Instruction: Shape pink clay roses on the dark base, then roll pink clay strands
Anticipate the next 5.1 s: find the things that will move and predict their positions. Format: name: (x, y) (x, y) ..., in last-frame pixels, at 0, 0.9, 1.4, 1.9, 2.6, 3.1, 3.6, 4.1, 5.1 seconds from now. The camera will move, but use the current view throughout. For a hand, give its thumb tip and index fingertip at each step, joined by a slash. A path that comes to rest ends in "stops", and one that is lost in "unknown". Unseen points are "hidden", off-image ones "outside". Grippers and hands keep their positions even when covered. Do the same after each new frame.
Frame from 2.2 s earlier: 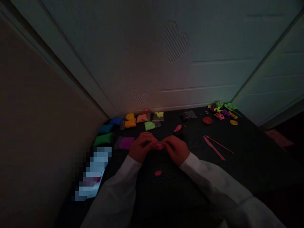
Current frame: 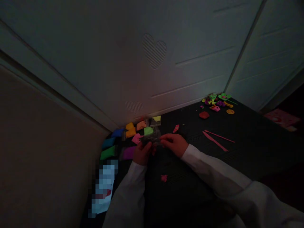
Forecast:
bag of black clay: (151, 139) (150, 142) (152, 142) (154, 144) (155, 147) (155, 144) (158, 146) (158, 150) (151, 143)
left hand: (151, 144)/(151, 142) (157, 148)/(158, 148) (156, 149)/(158, 149) (159, 149)/(161, 151) (162, 152)/(157, 140) (162, 148)/(155, 136) (166, 152)/(160, 138) (169, 153)/(162, 139) (160, 145)/(150, 136)
right hand: (162, 142)/(159, 140) (160, 150)/(159, 149) (161, 149)/(158, 148) (163, 146)/(162, 146) (164, 143)/(163, 139) (171, 144)/(168, 144) (169, 139)/(168, 139) (164, 144)/(165, 143) (170, 144)/(167, 148)

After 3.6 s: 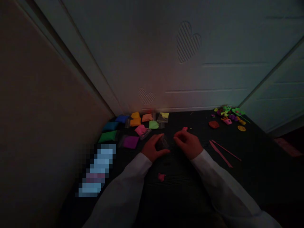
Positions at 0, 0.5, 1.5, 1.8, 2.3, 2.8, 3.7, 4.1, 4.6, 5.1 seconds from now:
bag of black clay: (162, 143) (165, 146) (155, 138) (161, 141) (166, 143) (165, 145) (163, 146) (165, 144) (163, 146) (162, 143)
left hand: (169, 151)/(164, 135) (171, 153)/(168, 137) (164, 142)/(155, 131) (164, 145)/(160, 132) (163, 141)/(164, 140) (163, 143)/(163, 142) (161, 143)/(161, 141) (162, 142)/(162, 142) (162, 143)/(161, 142) (159, 139)/(157, 135)
right hand: (175, 139)/(174, 138) (169, 143)/(170, 142) (176, 144)/(172, 148) (168, 144)/(167, 139) (172, 143)/(171, 144) (168, 145)/(167, 144) (168, 143)/(166, 143) (169, 142)/(168, 142) (168, 144)/(166, 143) (171, 140)/(170, 140)

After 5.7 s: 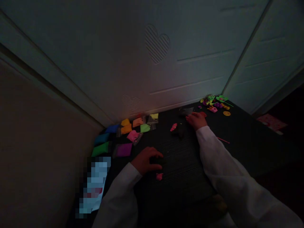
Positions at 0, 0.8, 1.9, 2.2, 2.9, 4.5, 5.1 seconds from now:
piece of pink clay: (160, 177) (160, 177) (159, 172) (164, 165) hidden (176, 164) (174, 163)
left hand: (162, 168)/(162, 158) (156, 147)/(157, 143) stops
right hand: (189, 114)/(192, 113) (170, 152)/(169, 152) (159, 175)/(159, 172) (162, 172)/(160, 165) (182, 204)/(169, 175) unknown

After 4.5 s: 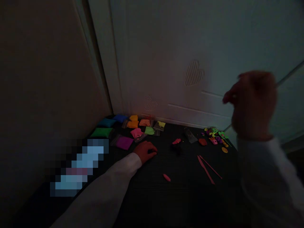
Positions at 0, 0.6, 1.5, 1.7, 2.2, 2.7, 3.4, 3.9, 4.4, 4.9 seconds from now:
piece of pink clay: (167, 177) (166, 175) (164, 171) (164, 171) (163, 172) (162, 172) (161, 171) hidden hidden hidden
left hand: (156, 152)/(157, 150) (157, 153)/(158, 150) (157, 152)/(158, 150) (157, 152)/(158, 150) (157, 150)/(157, 148) (156, 149)/(157, 147) (156, 147)/(157, 146) (156, 148)/(157, 146) (156, 148)/(157, 146) (156, 144)/(156, 142)

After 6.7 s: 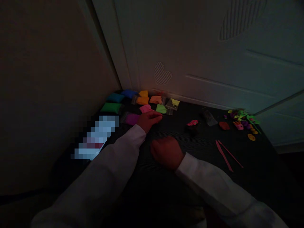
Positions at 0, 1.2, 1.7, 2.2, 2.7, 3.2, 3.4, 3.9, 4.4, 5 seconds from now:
piece of pink clay: hidden (161, 149) (163, 149) (165, 150) (166, 152) (168, 158) (168, 158) (168, 159) hidden hidden
left hand: (163, 118)/(162, 116) (163, 119)/(163, 116) (163, 119)/(162, 116) (163, 118)/(162, 116) (163, 118)/(163, 117) (167, 127)/(168, 123) (167, 126)/(168, 123) (166, 123)/(166, 120) stops
right hand: (154, 144)/(157, 145) (156, 137)/(159, 139) (156, 136)/(159, 138) (161, 127)/(163, 132) (167, 154)/(169, 153) (172, 145)/(175, 149) (168, 137)/(172, 141) (156, 145)/(160, 147) (152, 150)/(155, 152) (153, 148)/(156, 150)

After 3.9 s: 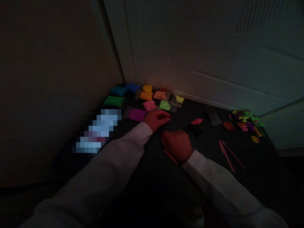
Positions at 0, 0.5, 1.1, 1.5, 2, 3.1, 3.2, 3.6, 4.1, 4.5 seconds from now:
piece of pink clay: (171, 156) hidden hidden hidden hidden (168, 152) (168, 151) (172, 154) (175, 149) (181, 158)
left hand: (170, 120)/(170, 117) (170, 119)/(170, 116) (170, 120)/(170, 116) (170, 119)/(170, 116) (170, 119)/(170, 116) (172, 131)/(174, 127) (172, 134)/(175, 130) (172, 137)/(175, 130) (169, 153)/(171, 147) (177, 161)/(177, 159)
right hand: (159, 142)/(162, 144) (155, 147)/(157, 149) (156, 145)/(159, 147) (153, 147)/(156, 149) (155, 142)/(159, 144) (170, 158)/(172, 150) (170, 160)/(171, 153) (179, 158)/(176, 154) (218, 161)/(219, 153) (225, 160)/(224, 158)

